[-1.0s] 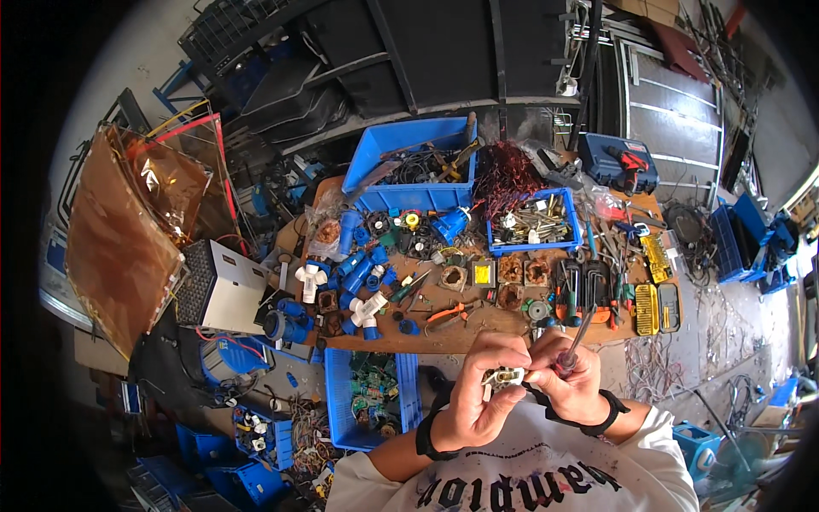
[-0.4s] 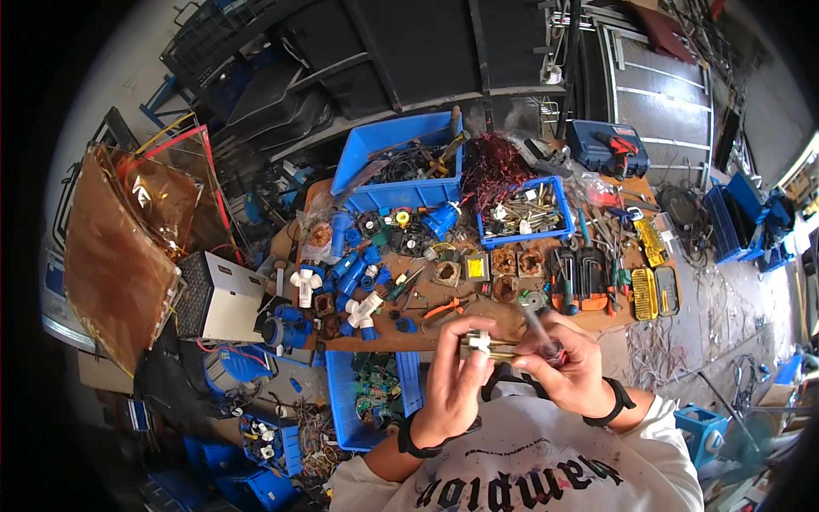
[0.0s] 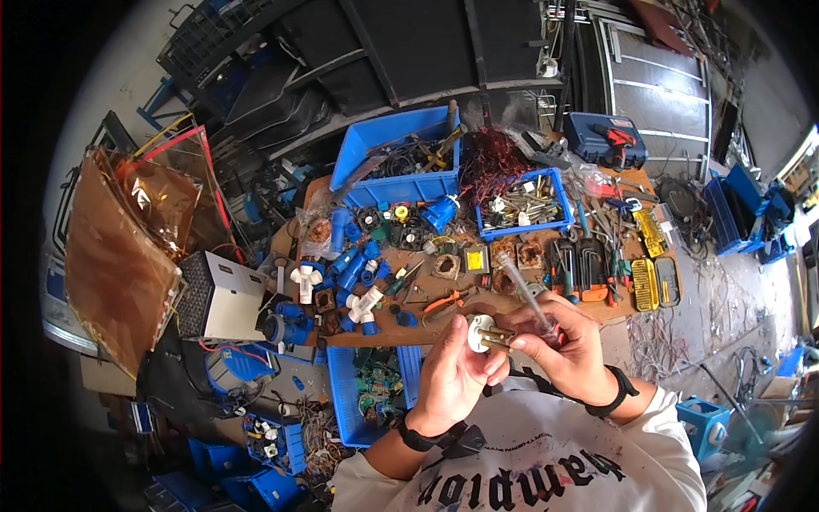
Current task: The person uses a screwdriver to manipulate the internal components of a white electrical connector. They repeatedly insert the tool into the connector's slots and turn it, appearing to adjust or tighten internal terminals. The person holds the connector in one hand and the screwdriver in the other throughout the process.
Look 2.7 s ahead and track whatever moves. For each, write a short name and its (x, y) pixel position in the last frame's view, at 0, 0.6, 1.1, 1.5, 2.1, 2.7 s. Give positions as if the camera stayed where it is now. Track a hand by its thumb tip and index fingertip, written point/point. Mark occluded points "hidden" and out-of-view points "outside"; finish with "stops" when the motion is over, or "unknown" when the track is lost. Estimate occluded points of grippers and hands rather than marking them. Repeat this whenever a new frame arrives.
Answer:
white electrical connector with brass pins: (484, 334) (487, 347) (500, 354) (462, 334) (460, 325) (459, 323)
screwdriver with red translucent handle: (536, 311) (542, 336) (545, 324) (511, 347) (507, 346) (511, 337)
left hand: (451, 316)/(493, 313) (455, 331)/(494, 320) (465, 329)/(509, 334) (433, 310)/(478, 322) (429, 304)/(470, 311) (429, 299)/(471, 306)
right hand: (512, 344)/(518, 327) (512, 355)/(527, 346) (517, 352)/(533, 341) (531, 374)/(530, 347) (533, 375)/(533, 346) (525, 368)/(524, 339)

